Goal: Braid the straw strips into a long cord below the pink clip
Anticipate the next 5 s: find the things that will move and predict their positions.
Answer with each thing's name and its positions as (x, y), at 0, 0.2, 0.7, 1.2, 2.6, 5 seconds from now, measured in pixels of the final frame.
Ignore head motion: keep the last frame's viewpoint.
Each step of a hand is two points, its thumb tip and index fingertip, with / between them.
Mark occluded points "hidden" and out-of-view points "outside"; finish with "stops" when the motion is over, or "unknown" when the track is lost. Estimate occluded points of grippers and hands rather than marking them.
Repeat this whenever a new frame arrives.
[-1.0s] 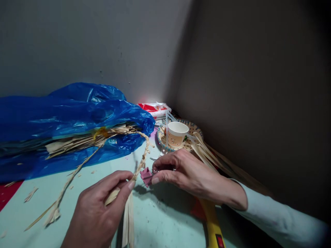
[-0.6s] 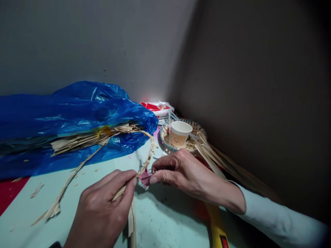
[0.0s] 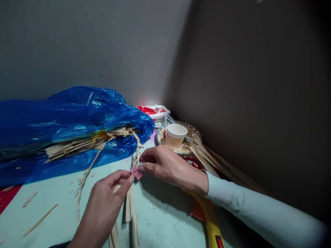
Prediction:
pink binder clip: (137, 172) (135, 169) (137, 170) (139, 170) (139, 180) (141, 174)
braided straw cord: (137, 156) (135, 153) (135, 153) (135, 152) (135, 151) (139, 146)
left hand: (137, 175)/(134, 179) (139, 175)/(136, 179) (141, 176)/(137, 181) (143, 175)/(139, 182) (139, 184)/(134, 195) (143, 184)/(139, 191)
right hand: (142, 167)/(142, 168) (142, 163)/(138, 169) (145, 162)/(138, 168) (144, 164)/(137, 168) (106, 108)/(112, 118) (241, 188)/(236, 192)

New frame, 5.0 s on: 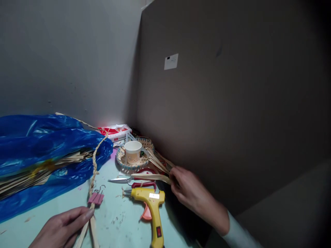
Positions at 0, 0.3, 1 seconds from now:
loose straw strip: (153, 177) (143, 198) outside
right hand: (173, 183)/(171, 187) (163, 212)/(153, 220) outside

